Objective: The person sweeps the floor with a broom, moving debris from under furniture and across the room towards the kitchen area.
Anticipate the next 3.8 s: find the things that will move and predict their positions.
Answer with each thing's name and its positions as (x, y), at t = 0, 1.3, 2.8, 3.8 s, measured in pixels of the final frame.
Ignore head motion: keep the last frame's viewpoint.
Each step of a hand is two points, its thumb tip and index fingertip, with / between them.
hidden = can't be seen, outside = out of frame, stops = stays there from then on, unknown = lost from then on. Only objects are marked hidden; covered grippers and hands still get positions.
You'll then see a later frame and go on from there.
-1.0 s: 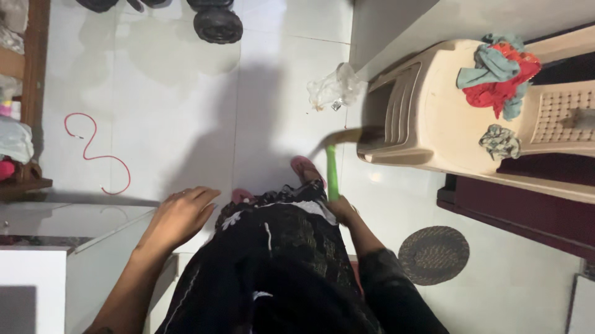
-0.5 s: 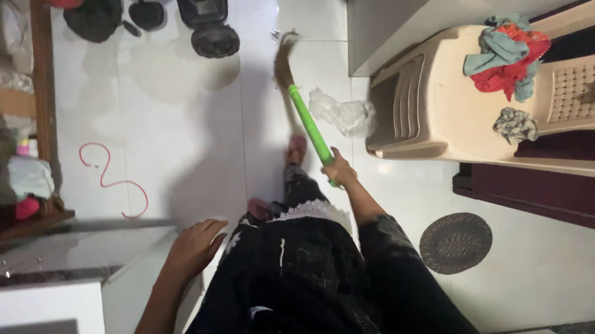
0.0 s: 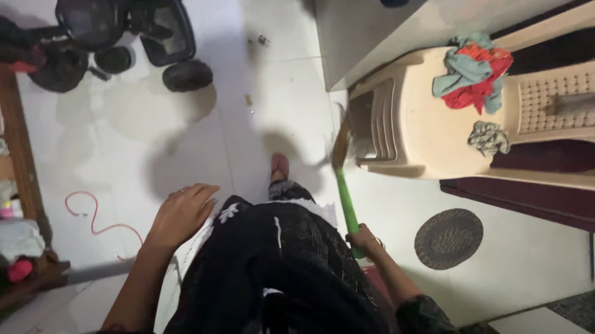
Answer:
broom with green handle: (343, 190) (303, 182) (334, 173) (405, 218)
clear crumpled plastic bag: hidden (312, 131) (356, 74) (387, 142)
left hand: (213, 202)/(215, 189) (146, 145)/(158, 137) (274, 193)/(280, 187) (292, 217)/(305, 212)
right hand: (345, 237)/(357, 226) (269, 220)/(277, 222) (332, 263)/(344, 249) (368, 231)/(369, 232)

